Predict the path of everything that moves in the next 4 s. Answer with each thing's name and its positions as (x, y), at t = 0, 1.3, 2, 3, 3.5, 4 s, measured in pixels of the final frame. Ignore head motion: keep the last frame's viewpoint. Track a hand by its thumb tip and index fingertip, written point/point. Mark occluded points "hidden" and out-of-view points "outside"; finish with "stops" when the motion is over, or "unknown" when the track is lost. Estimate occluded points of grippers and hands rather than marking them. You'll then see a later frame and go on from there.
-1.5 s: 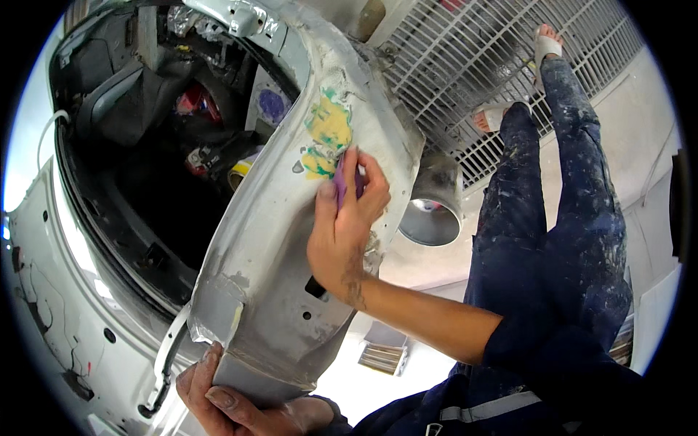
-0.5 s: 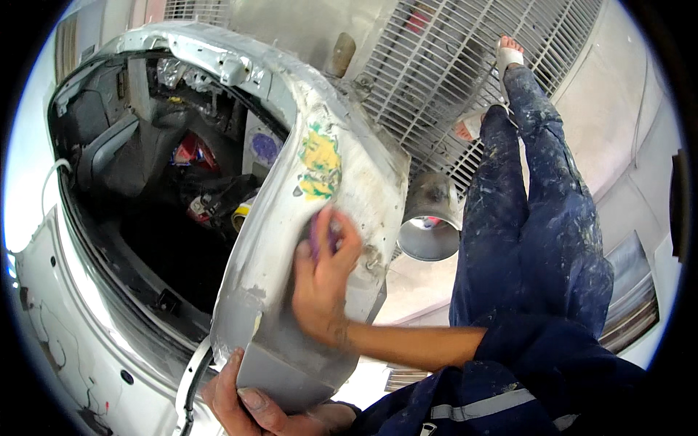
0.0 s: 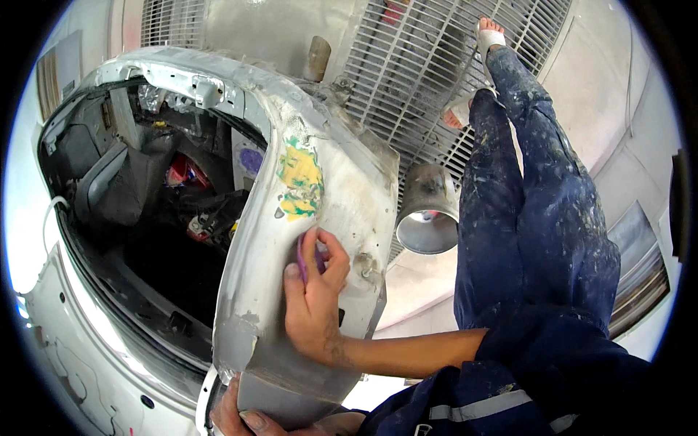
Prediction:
folded purple sandpaper: (309, 257) (329, 231) (330, 228) (311, 250) (292, 243) (293, 244)
left hand: (246, 421)/(223, 396) (248, 420)/(227, 399) (251, 424)/(232, 397) (252, 423)/(234, 397) stops
right hand: (299, 249)/(317, 216) (319, 245)/(302, 217) (329, 249)/(311, 224) (311, 263)/(293, 223) (302, 273)/(281, 229) (304, 277)/(283, 230)

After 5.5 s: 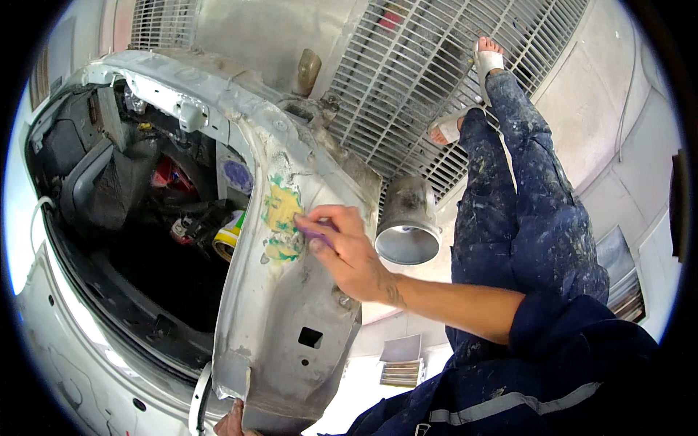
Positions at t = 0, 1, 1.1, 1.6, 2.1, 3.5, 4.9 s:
folded purple sandpaper: (316, 231) (287, 207) (286, 210) (279, 212) (278, 220) (316, 185) (286, 400)
left hand: outside/(228, 418) outside/(233, 417) outside/(233, 419) outside/(238, 412) outside/(240, 410) outside/(255, 423) outside
right hand: (322, 246)/(308, 218) (293, 219)/(277, 205) (287, 225)/(274, 212) (282, 235)/(273, 216) (280, 226)/(275, 208) (311, 200)/(290, 176) (305, 428)/(283, 405)

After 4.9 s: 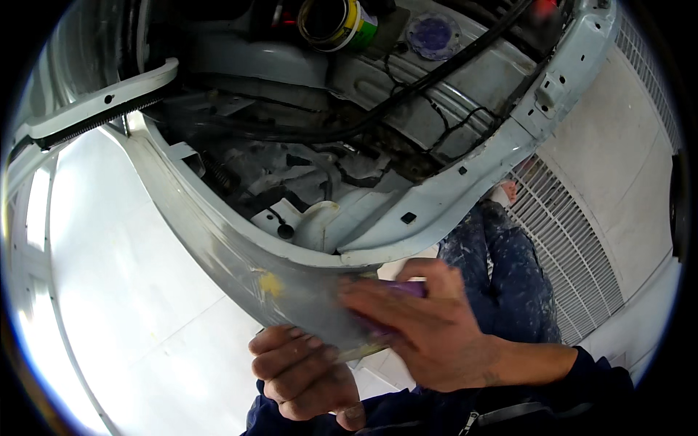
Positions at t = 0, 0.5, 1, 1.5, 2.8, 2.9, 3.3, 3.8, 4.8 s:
folded purple sandpaper: (390, 305) (434, 326) (398, 375) (401, 345) (484, 326) (493, 332) (502, 319) (480, 330) (406, 367)
left hand: (361, 408)/(339, 378) (264, 396)/(253, 367) (262, 349)/(252, 337) (271, 355)/(254, 341) (422, 358)/(427, 348) (446, 381)/(463, 353) (471, 319)/(489, 292) (453, 329)/(479, 317) (292, 365)/(287, 322)
right hand: (377, 340)/(356, 299) (403, 363)/(383, 325) (378, 386)/(355, 363) (387, 369)/(365, 364) (475, 360)/(472, 288) (492, 366)/(491, 283) (515, 326)/(511, 297) (467, 375)/(467, 316) (380, 356)/(379, 348)

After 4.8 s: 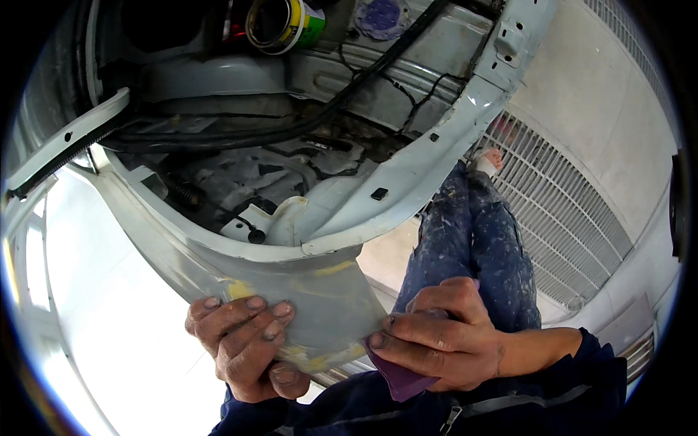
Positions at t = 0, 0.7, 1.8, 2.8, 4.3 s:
folded purple sandpaper: (412, 362) (409, 358) (426, 341) (433, 340) (427, 355)
right hand: (381, 354)/(376, 346) (402, 365)/(383, 347) (411, 348)/(392, 322) (426, 340)/(405, 321) (411, 359)/(392, 331)

